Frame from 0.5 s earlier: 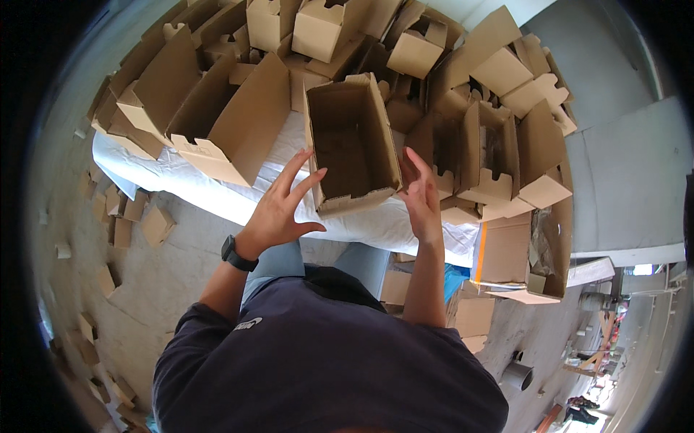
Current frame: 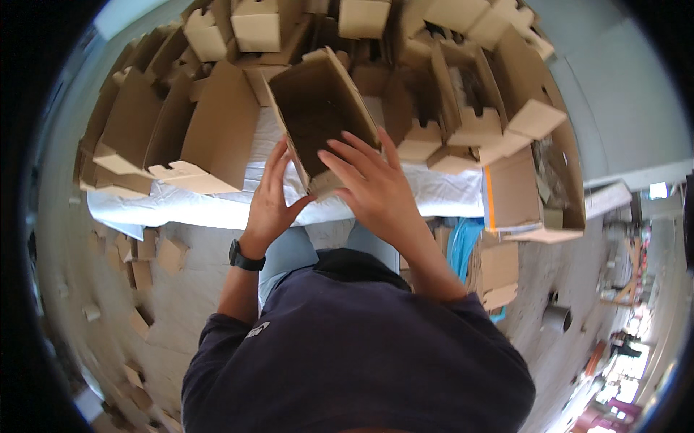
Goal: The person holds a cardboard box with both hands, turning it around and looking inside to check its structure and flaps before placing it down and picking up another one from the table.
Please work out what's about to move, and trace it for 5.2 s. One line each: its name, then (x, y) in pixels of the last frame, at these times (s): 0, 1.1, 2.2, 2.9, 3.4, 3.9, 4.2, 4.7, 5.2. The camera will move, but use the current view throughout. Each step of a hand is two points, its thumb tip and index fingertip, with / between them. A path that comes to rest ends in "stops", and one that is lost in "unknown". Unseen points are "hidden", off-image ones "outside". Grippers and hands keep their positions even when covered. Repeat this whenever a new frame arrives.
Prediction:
open brown cardboard box: (323, 119) (404, 195) (330, 159) (307, 140) (319, 134) (315, 137) (316, 143) (288, 153) (268, 166)
left hand: (314, 196)/(293, 147) (278, 215)/(275, 192) (202, 204)/(210, 170) (235, 221)/(248, 163) (289, 189)/(269, 147) (309, 204)/(304, 165) (317, 212)/(306, 176) (316, 230)/(270, 179) (297, 222)/(237, 182)
right hand: (340, 191)/(327, 153) (401, 275)/(411, 274) (409, 216)/(411, 210) (369, 192)/(360, 179) (374, 182)/(390, 159) (338, 199)/(346, 166) (340, 205)/(347, 176) (325, 213)/(333, 164) (298, 242)/(300, 198)

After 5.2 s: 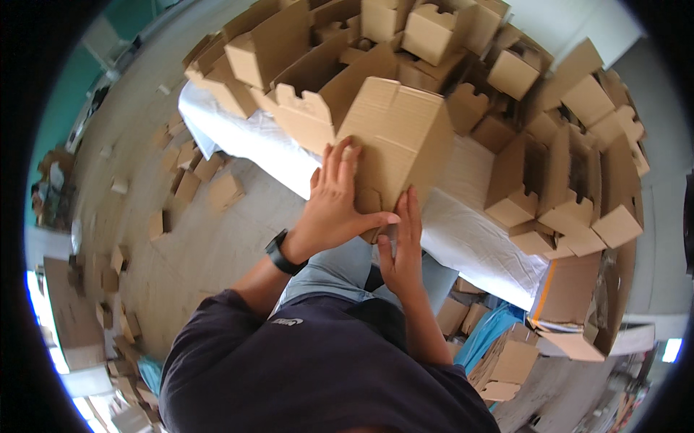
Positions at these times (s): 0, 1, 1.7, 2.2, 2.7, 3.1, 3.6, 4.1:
open brown cardboard box: (393, 149) (436, 200) (420, 229) (435, 221) (445, 177) (454, 180) (449, 164) (440, 162)
left hand: (389, 214)/(355, 147) (329, 183)/(361, 183) (384, 205)/(395, 202) (407, 277)/(412, 205) (420, 219)/(425, 172) (411, 240)/(427, 224) (404, 215)/(409, 206) (398, 211)/(401, 199)
right hand: (379, 233)/(403, 194) (513, 283)/(497, 240) (457, 254)/(473, 225) (472, 242)/(472, 221) (469, 206)/(484, 186) (480, 213)/(488, 194) (474, 195)/(487, 176) (548, 230)/(559, 206)

